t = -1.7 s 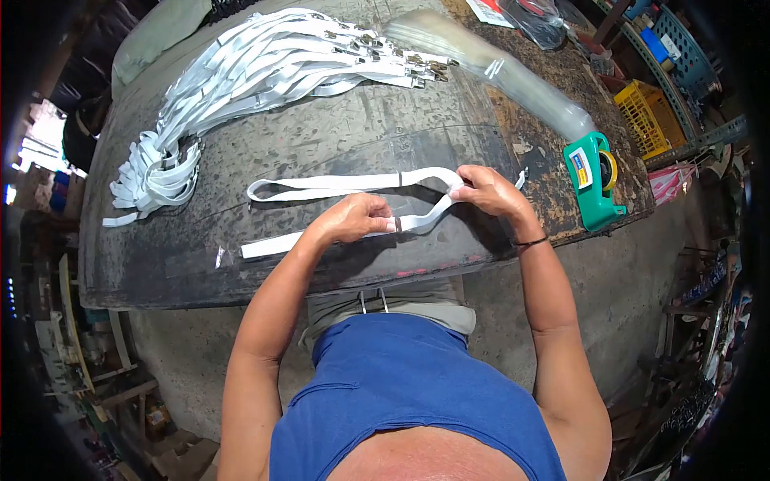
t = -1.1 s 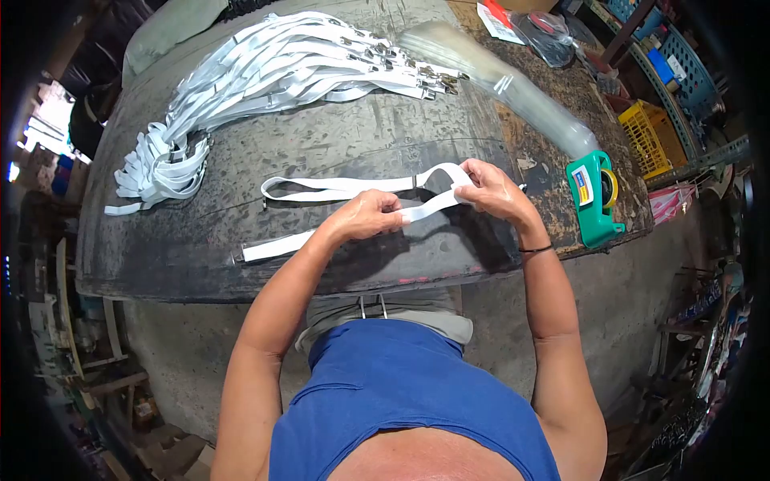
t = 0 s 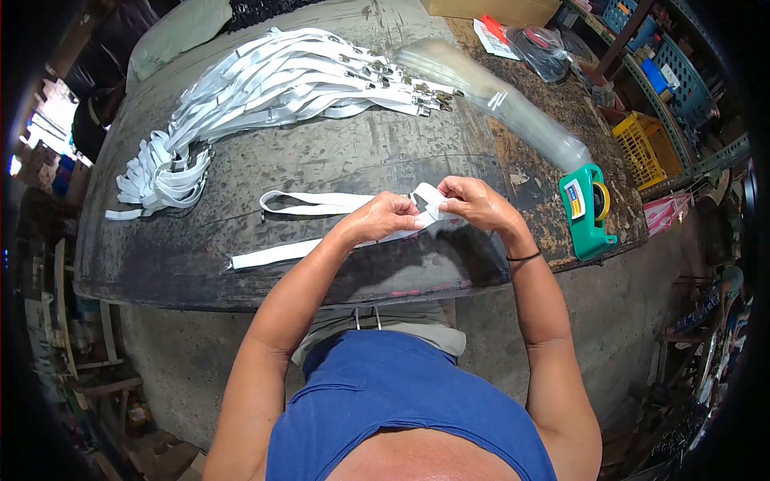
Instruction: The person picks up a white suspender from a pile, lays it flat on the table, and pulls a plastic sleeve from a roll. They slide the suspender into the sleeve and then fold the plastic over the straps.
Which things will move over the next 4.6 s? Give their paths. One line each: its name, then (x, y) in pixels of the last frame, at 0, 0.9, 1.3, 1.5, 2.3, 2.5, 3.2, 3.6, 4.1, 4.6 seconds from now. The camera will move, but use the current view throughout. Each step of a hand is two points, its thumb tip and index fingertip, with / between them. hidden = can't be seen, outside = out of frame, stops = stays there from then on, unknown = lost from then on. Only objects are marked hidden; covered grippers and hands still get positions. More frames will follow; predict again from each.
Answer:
white Y-shaped suspender: (365, 202) (367, 203) (370, 203) (379, 202) (390, 202) (385, 201) (375, 200) (386, 198) stops
clear plastic sleeve: (315, 248) (317, 248) (322, 249) (328, 251) (341, 248) stops
left hand: (421, 225)/(414, 226) (427, 220)/(420, 222) (435, 218)/(430, 223) (437, 222)/(431, 224) (280, 215)/(279, 192) (268, 212)/(268, 196) (239, 214)/(257, 197) (246, 208)/(251, 194) (247, 213)/(251, 200) (245, 211)/(243, 192)
right hand: (441, 205)/(439, 201) (441, 209)/(440, 203) (450, 210)/(452, 206) (473, 214)/(476, 208) (459, 222)/(468, 203) (451, 225)/(451, 208) (454, 219)/(451, 204) (455, 216)/(453, 202) (510, 158)/(514, 150) (522, 142)/(524, 137)

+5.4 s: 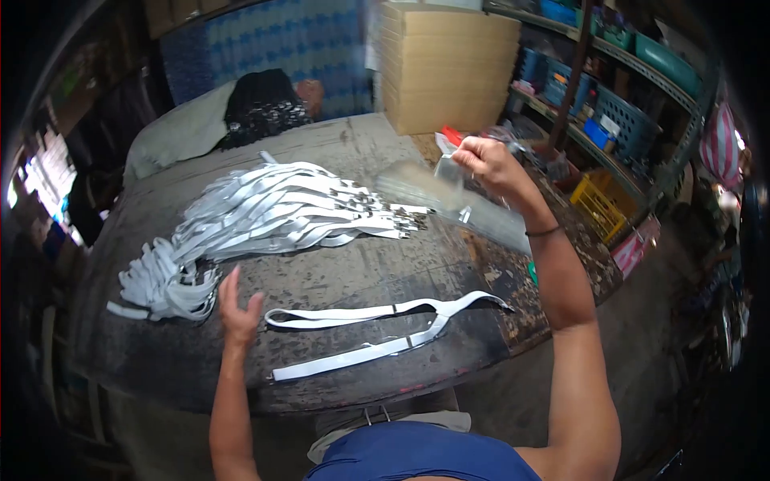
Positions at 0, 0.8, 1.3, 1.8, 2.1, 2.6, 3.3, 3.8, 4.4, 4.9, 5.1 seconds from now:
clear plastic sleeve: (449, 180) (305, 427) (339, 402) (331, 381) (335, 392) (317, 398) (333, 386) (331, 396) stops
left hand: (261, 294)/(236, 268) (277, 471)/(261, 440) (317, 399)/(320, 393) (303, 385)/(307, 388) (303, 381)/(308, 385) (308, 412)/(284, 388) (315, 395)/(312, 398) (315, 386)/(314, 380) (320, 379)/(320, 380) (315, 379)/(313, 382) (317, 379)/(314, 377)
right hand: (455, 154)/(460, 159) (347, 397)/(355, 379) (330, 411)/(326, 388) (336, 382)/(321, 332) (317, 402)/(299, 323) (323, 389)/(305, 381) (317, 363)/(321, 355) (305, 379)/(309, 372) (307, 373)/(315, 367) (305, 368)/(314, 362) (306, 375)/(312, 367)

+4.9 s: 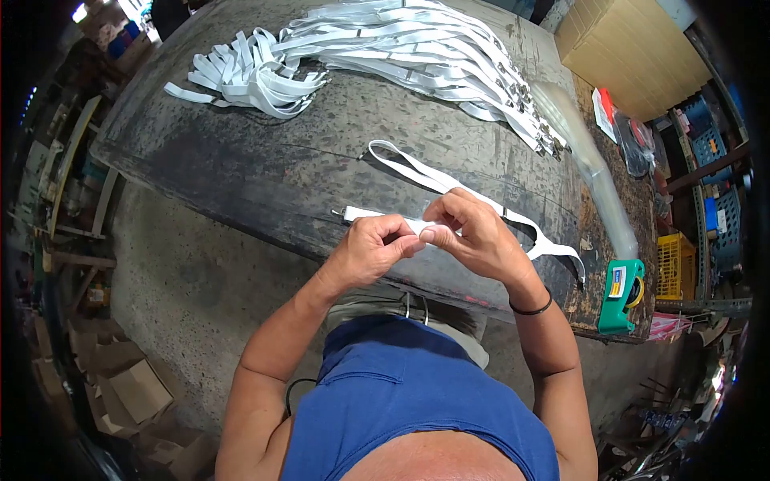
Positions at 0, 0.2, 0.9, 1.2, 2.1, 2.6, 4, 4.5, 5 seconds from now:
clear plastic sleeve: (433, 279) (430, 278) (382, 271) (365, 272) (351, 266) (323, 274) (353, 264) (358, 262) (356, 249)
left hand: (418, 245)/(411, 247) (424, 246)/(417, 241) (349, 223)/(352, 229) (331, 202)/(339, 206) (369, 199)/(369, 202) (356, 219)/(355, 214) (387, 236)/(388, 230) (405, 229)/(400, 236) (416, 224)/(410, 229)
right hand: (428, 228)/(440, 226) (421, 237)/(434, 231) (377, 154)/(381, 137) (376, 161)/(376, 151) (380, 211)/(380, 197) (413, 204)/(403, 195) (419, 219)/(415, 209) (416, 225)/(419, 211) (426, 219)/(420, 198)

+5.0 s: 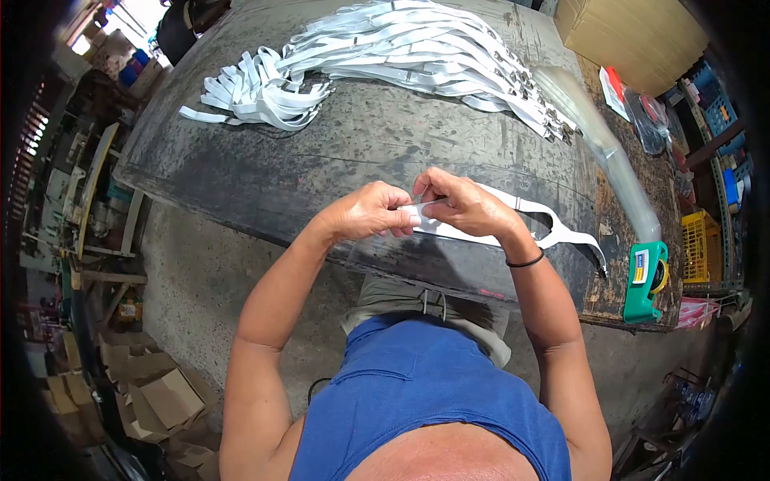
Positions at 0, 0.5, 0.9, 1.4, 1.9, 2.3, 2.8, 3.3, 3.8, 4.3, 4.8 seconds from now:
white Y-shaped suspender: (503, 198) (511, 196) (516, 199) (529, 204) (524, 206) (515, 203) (501, 193) (507, 180) (516, 181) (510, 184) (509, 195)
clear plastic sleeve: (361, 247) (365, 233) (373, 229) (380, 221) (384, 221) (383, 221) (367, 207) (371, 147) (398, 151) (411, 159) (421, 164)
left hand: (417, 219)/(413, 224) (425, 218)/(420, 220) (436, 218)/(429, 220) (448, 212)/(440, 215) (460, 208)/(451, 210) (459, 209)/(448, 211) (364, 219)/(363, 216) (249, 140)/(238, 138) (439, 158)/(445, 134) (451, 180)/(446, 175) (470, 189)/(461, 185)
right hand: (427, 213)/(419, 193) (446, 210)/(436, 190) (455, 209)/(445, 183) (472, 208)/(463, 188) (474, 199)/(480, 202) (467, 198)/(470, 203) (477, 179)/(478, 189) (489, 164)/(488, 173) (475, 163)/(475, 173) (502, 171)/(506, 167) (495, 187)/(496, 188)

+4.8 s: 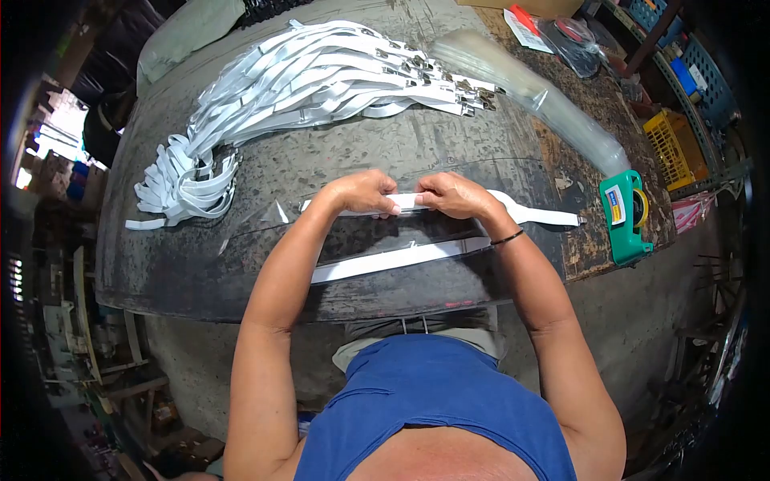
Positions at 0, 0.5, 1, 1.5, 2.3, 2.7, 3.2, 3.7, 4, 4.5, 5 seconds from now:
white Y-shaped suspender: (439, 200) (442, 204) (446, 204) (450, 203) (459, 203) (458, 208) (462, 208) (455, 212) (458, 212) (450, 213) (424, 214)
clear plastic sleeve: (337, 209) (357, 210) (372, 210) (384, 210) (399, 208) (397, 212) (401, 213) (390, 214) (392, 212) (397, 213) (365, 211)
left hand: (395, 212)/(387, 210) (410, 214)/(403, 211) (436, 214)/(428, 213) (449, 212)/(442, 211) (462, 214)/(453, 214) (468, 216)/(459, 215) (477, 218)/(466, 220) (489, 219)/(478, 221) (494, 218)/(484, 221) (501, 222)/(491, 207) (300, 211)/(292, 193)
right hand: (420, 200)/(423, 198) (453, 201)/(453, 196) (464, 202)/(462, 199) (483, 204)/(481, 202) (490, 208)/(488, 202) (501, 213)/(499, 207) (511, 213)/(508, 213) (508, 213)/(506, 212) (509, 211)/(508, 206) (510, 213)/(512, 206) (507, 225)/(508, 217)

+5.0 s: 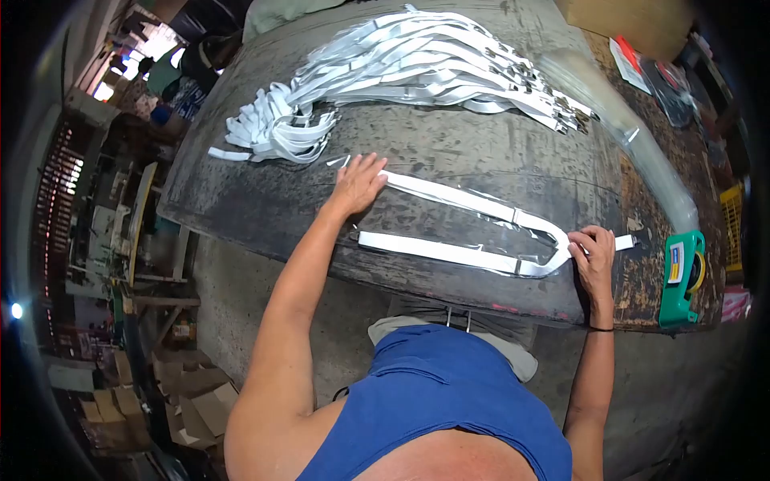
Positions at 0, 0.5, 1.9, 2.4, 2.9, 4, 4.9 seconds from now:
white Y-shaped suspender: (499, 212) (507, 216) (515, 220) (511, 218) stops
clear plastic sleeve: (445, 253) (445, 253) (426, 251) (428, 245) (429, 249) stops
left hand: (385, 177)/(381, 159) (384, 194)/(385, 172) (537, 271)/(530, 267) (542, 256)/(537, 257) (546, 255)/(540, 256) (551, 251)/(548, 253) (554, 252)/(546, 255)
right hand: (572, 247)/(575, 239) (571, 246)/(574, 238) (573, 260)/(580, 255) (572, 250)/(574, 247) (569, 251)/(570, 250) (574, 251)/(574, 248) (561, 256)/(565, 254)

